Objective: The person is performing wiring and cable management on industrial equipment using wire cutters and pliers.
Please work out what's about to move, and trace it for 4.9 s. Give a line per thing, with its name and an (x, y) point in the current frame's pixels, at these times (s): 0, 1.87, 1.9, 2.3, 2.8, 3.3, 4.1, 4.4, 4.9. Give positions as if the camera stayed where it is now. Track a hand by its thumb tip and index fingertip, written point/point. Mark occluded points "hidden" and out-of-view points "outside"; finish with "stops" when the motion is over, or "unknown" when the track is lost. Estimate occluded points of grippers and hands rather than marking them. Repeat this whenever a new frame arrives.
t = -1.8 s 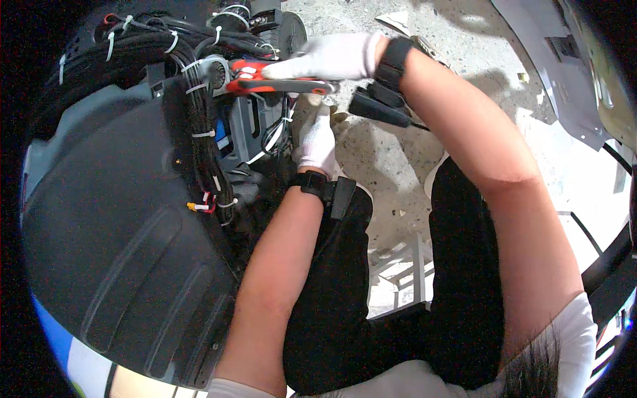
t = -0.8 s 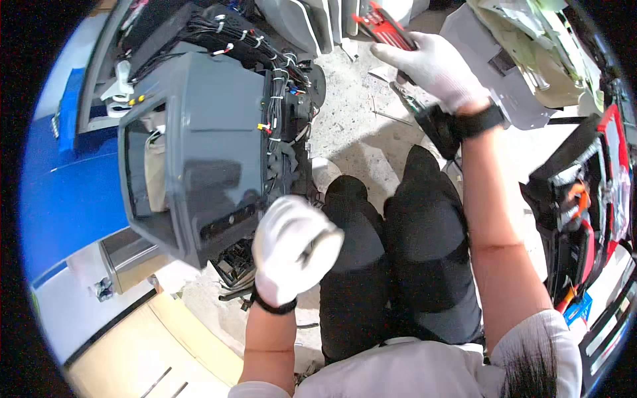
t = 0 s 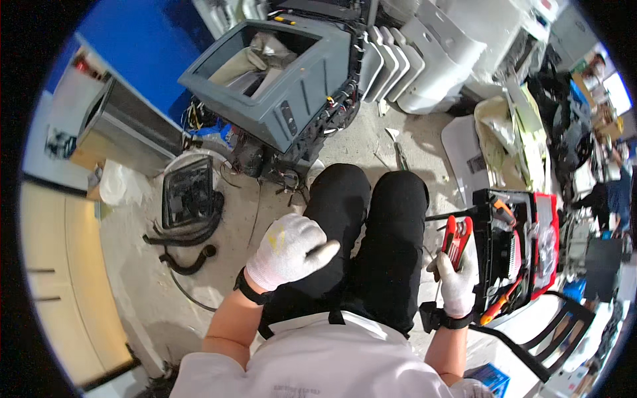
red-handled pliers: (457, 242) (526, 269) (527, 272) (517, 276) (507, 292) hidden hidden hidden hidden
L-shaped hex key: hidden hidden hidden hidden (536, 267) (506, 228) (288, 158) hidden hidden
left hand: (329, 244)/(315, 244) outside outside outside outside outside (276, 396)/(275, 375) (290, 178)/(282, 181) (288, 172)/(278, 168)
right hand: (440, 256)/(440, 248) (517, 273)/(521, 280) (517, 274)/(520, 280) (509, 273)/(509, 286) (532, 278)/(528, 274) (515, 242)/(511, 231) (298, 165)/(301, 154) (308, 172)/(313, 174) (310, 167)/(316, 150)

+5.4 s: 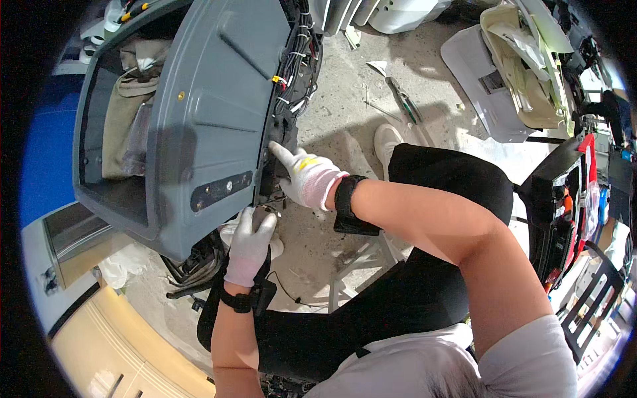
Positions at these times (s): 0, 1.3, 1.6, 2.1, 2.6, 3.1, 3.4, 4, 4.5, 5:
left hand: (270, 230)/(269, 213) (257, 222)/(249, 209) (273, 214)/(283, 203) (301, 222)/(299, 207) (303, 220)/(299, 203) (306, 230)/(302, 213) stops
right hand: (285, 177)/(283, 139) (289, 254)/(289, 235) (310, 265)/(306, 248) (306, 267)/(312, 253) (313, 261)/(314, 242) (317, 262)/(317, 246) (314, 265)/(314, 250) (328, 256)/(327, 253) stops

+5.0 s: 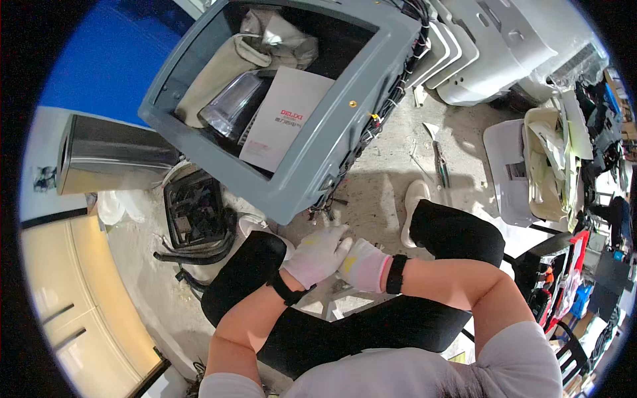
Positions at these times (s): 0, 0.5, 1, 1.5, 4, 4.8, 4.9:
smooth gray flexible tube: (188, 313) (188, 313) (188, 313) (188, 313) (197, 272) (169, 291) (167, 284)
left hand: (347, 242)/(343, 230) (350, 243)/(346, 231) (354, 240)/(350, 230) (362, 235)/(358, 223) (215, 261)/(205, 272) (195, 280)/(180, 287) (198, 270)/(184, 272)
right hand: (351, 274)/(353, 269) (345, 274)/(349, 265) (348, 270)/(352, 261) (354, 268)/(342, 251) unknown

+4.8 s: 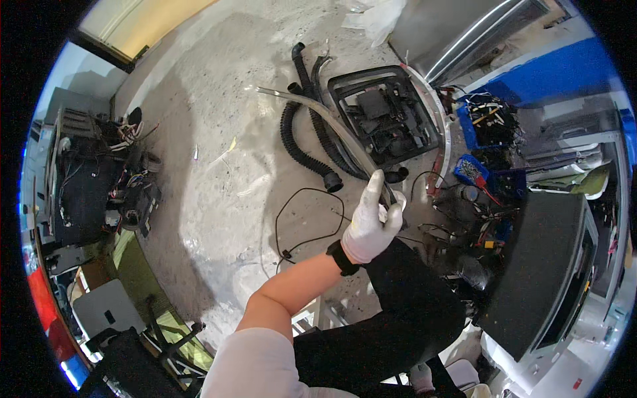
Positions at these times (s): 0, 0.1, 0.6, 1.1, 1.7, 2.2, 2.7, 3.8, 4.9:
smooth gray flexible tube: (333, 122) (333, 108) (268, 151) (230, 225) (257, 78) (248, 136) (213, 197) (210, 218) (204, 255)
left hand: (392, 204)/(374, 171) (397, 199)/(381, 163) (314, 196)/(294, 179) (281, 260)/(269, 242) (272, 125)/(278, 121) (248, 181)/(248, 178) (220, 231)/(220, 227) (215, 264)/(217, 266) (219, 302)/(219, 303)
right hand: (410, 364)/(408, 364) (414, 365)/(411, 365) (410, 371)/(406, 369) (414, 364)/(415, 360) (408, 372)/(408, 368) (404, 372)/(405, 367) (403, 364)/(404, 359) (401, 368)/(402, 361) (396, 368)/(398, 361)

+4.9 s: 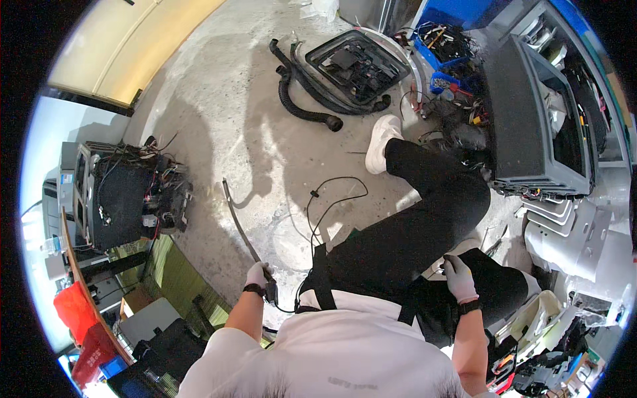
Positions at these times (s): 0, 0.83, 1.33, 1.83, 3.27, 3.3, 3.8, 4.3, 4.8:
smooth gray flexible tube: (242, 232) (352, 203) (325, 199) (316, 209) (289, 231) (287, 228) (328, 241) (303, 223) (243, 237)
left hand: (264, 263)/(264, 264) (308, 236)/(309, 243) (290, 243)/(293, 249) (285, 246)/(288, 252) (264, 278)/(269, 285) (263, 279)/(267, 286) (283, 287)/(282, 290) (277, 271)/(282, 274) (251, 269)/(258, 274)
right hand: (447, 263)/(447, 257) (448, 276)/(449, 266) stops

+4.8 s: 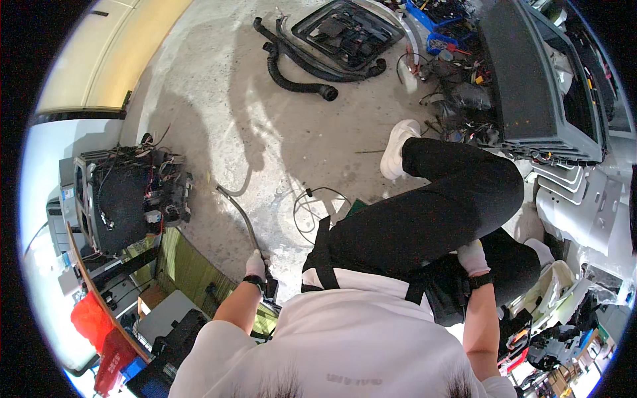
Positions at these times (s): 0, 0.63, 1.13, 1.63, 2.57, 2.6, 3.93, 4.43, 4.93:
smooth gray flexible tube: (246, 219) (279, 188) (287, 169) (281, 186) (482, 3) outside (275, 25) (276, 25) (288, 39)
left hand: (258, 250)/(265, 255) (267, 242)/(273, 242) (266, 220)/(269, 223) (265, 197)/(268, 202) (295, 61)/(298, 79) (286, 52)/(291, 81) (286, 70)/(274, 59) (285, 44)/(293, 47) (304, 59)/(308, 59)

